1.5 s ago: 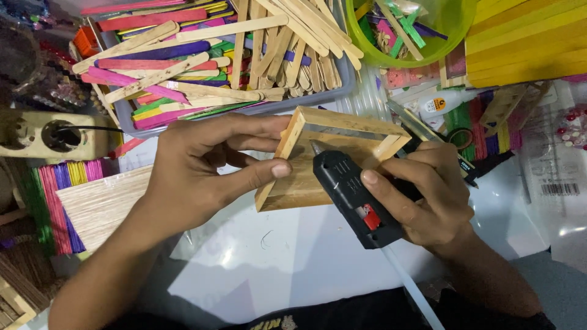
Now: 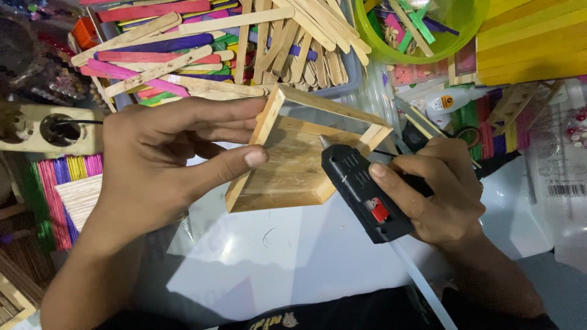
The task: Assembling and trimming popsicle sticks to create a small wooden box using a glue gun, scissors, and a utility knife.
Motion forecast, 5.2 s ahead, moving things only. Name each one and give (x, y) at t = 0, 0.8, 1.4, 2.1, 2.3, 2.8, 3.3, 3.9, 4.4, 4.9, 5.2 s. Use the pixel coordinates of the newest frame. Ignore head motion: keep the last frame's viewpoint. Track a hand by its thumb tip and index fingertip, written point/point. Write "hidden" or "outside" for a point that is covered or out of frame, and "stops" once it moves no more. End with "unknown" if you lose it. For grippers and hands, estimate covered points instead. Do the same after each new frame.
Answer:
small wooden popsicle-stick box: (301, 154) (291, 150) (295, 158) (326, 141) (331, 139) (340, 141) (339, 142) (337, 142) (334, 144) (328, 143) (325, 142)
black hot glue gun: (365, 191) (366, 189) (365, 197) (336, 193) (336, 188) (332, 187) (332, 187) (331, 192) (334, 190) stops
left hand: (260, 158)/(252, 105) (247, 152)/(236, 99) (269, 146)/(272, 105) (283, 161)/(288, 108) (288, 158)/(290, 112) (293, 162)/(295, 121) (291, 161)/(296, 121) (291, 163)/(295, 122) (290, 163)/(296, 119) (284, 162)/(290, 117) (282, 159)/(287, 112)
right hand: (379, 171)/(376, 164) (374, 172)/(378, 161) (363, 187)/(377, 163) (361, 192)/(356, 173) (369, 186)/(353, 165) (366, 184)/(350, 167) (364, 180)/(351, 166) (365, 185)/(350, 170) (370, 186)/(352, 168) stops

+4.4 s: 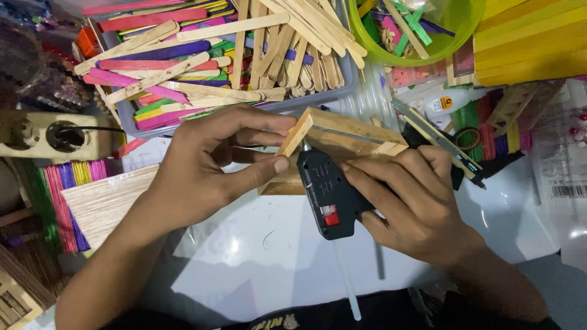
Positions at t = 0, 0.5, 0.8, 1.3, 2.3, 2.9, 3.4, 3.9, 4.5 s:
small wooden popsicle-stick box: (328, 147) (323, 146) (320, 145) (302, 148) (300, 147) (299, 145) (295, 143) (287, 136) (288, 134)
left hand: (285, 166)/(290, 123) (279, 165)/(285, 121) (277, 162)/(282, 116) (269, 159)/(271, 112) (263, 153)/(263, 107) (257, 150)/(254, 105) (246, 144)/(242, 96) (239, 123)/(239, 93) (242, 118)/(243, 92)
right hand: (366, 188)/(348, 170) (365, 188)/(346, 169) (366, 187)/(351, 169) (366, 187)/(351, 168) (361, 188)/(347, 172) (360, 192)/(353, 175) (359, 197)/(360, 174) (352, 198)/(352, 172) (351, 184)/(348, 167)

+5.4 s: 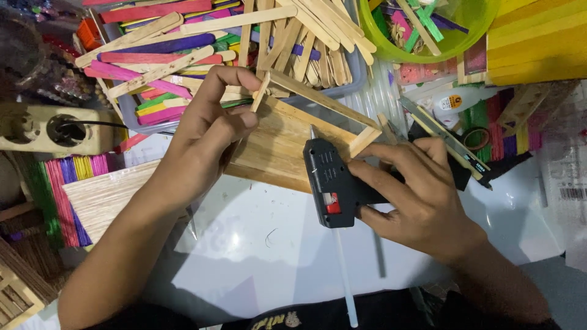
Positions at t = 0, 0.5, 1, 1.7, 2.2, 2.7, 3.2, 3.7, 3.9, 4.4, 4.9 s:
small wooden popsicle-stick box: (292, 136) (291, 126) (295, 126) (295, 132) (291, 134) (287, 137) (293, 145) (298, 156) (297, 162) stops
left hand: (249, 117)/(256, 93) (250, 110)/(251, 87) (266, 120)/(262, 95) (270, 124)/(269, 101) (261, 117)/(261, 95) (258, 110)/(261, 87) (269, 118)/(271, 97) (286, 136)/(292, 113) (292, 141)/(298, 120) (291, 139)/(301, 115) (292, 136)/(301, 115)
right hand: (362, 184)/(354, 165) (363, 181)/(352, 161) (365, 176)/(353, 155) (365, 179)/(356, 158) (362, 183)/(356, 160) (359, 190)/(356, 166) (352, 188)/(352, 166) (349, 191)/(346, 167) (351, 192)/(347, 166) (351, 189)/(346, 166) (354, 188)/(349, 163)

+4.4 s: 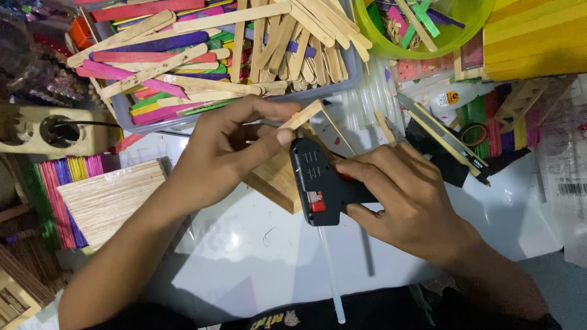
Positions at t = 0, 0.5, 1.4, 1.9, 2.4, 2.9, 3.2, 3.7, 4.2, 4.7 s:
small wooden popsicle-stick box: (290, 160) (291, 162) (290, 160) (290, 160) (290, 161) (281, 151) (235, 122) (242, 126) (338, 155) (491, 257)
black hot glue gun: (321, 182) (322, 178) (321, 175) (321, 175) (320, 174) (319, 223) (339, 232) (308, 208) (315, 208) (315, 208)
left hand: (286, 137)/(297, 113) (287, 134)/(297, 114) (285, 136)/(297, 117) (284, 138)/(295, 116) (284, 138)/(296, 114) (261, 122)/(269, 85) (186, 82)/(175, 30) (178, 98)/(159, 46) (249, 141)/(270, 106) (188, 154)/(185, 140)
right hand: (348, 188)/(342, 164) (351, 186)/(345, 161) (348, 182)/(342, 161) (349, 180)/(343, 160) (348, 182)/(342, 160) (354, 201)/(331, 195) (372, 201)/(337, 210) (347, 200)/(313, 183) (388, 198)/(383, 146) (495, 174)/(473, 111)

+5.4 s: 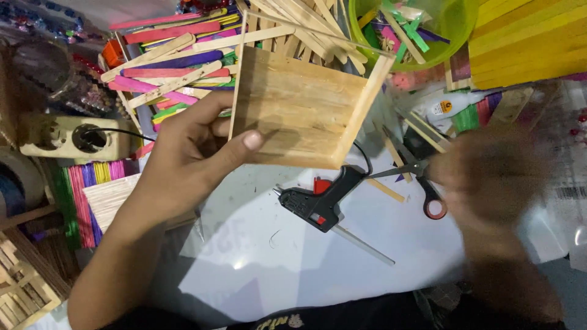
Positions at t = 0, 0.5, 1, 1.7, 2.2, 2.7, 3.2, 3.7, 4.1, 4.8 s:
small wooden popsicle-stick box: (303, 99) (311, 112) (321, 148) (307, 164) (309, 141) (300, 107) (289, 84) (271, 117) (334, 174) (309, 189)
left hand: (255, 136)/(266, 102) (276, 153)/(279, 121) (270, 145)/(284, 124) (261, 121)/(283, 86) (250, 118)/(273, 83) (231, 98)/(245, 63) (209, 83)/(203, 41) (186, 98)/(199, 59) (188, 86)/(214, 99) (313, 188)/(320, 147)
right hand: (451, 162)/(447, 171) (510, 196)/(509, 154) (468, 133)/(452, 107) (377, 186)/(350, 155) (368, 183)/(361, 159) (484, 145)/(484, 151) (435, 185)/(445, 191) (438, 199)/(469, 140) (386, 198)/(389, 147) (325, 195)/(334, 164)

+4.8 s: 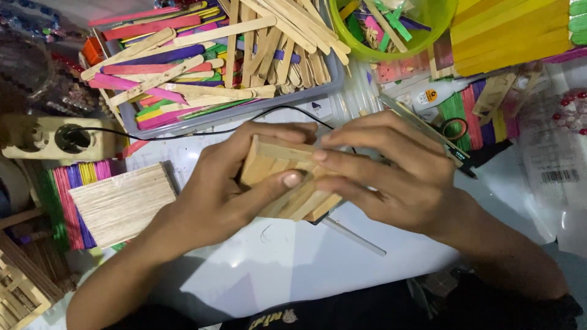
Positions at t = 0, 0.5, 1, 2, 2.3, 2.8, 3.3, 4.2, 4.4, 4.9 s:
small wooden popsicle-stick box: (292, 179) (295, 173) (287, 169) (185, 111) (228, 108) (239, 110) (263, 125) (279, 140) (283, 145) (279, 147)
cream-handled utility knife: (424, 129) (424, 129) (424, 129) (423, 131) (446, 125) (451, 131) (410, 149) (368, 160) (366, 161) (370, 165)
left hand: (295, 177)/(301, 136) (285, 166)/(291, 130) (282, 160)/(286, 126) (186, 154)/(147, 118) (234, 133)/(181, 127) (237, 128)/(195, 130) (259, 165)/(239, 151) (276, 192)/(264, 159) (276, 191)/(274, 158) (289, 204)/(263, 177)
right hand: (308, 184)/(316, 153) (340, 200)/(366, 135) (442, 82)/(449, 82) (435, 150)/(444, 115) (455, 148)/(454, 116) (464, 159)/(459, 162) (399, 151)/(405, 137) (372, 162)/(365, 166) (366, 163)/(363, 166) (391, 156)/(366, 168)

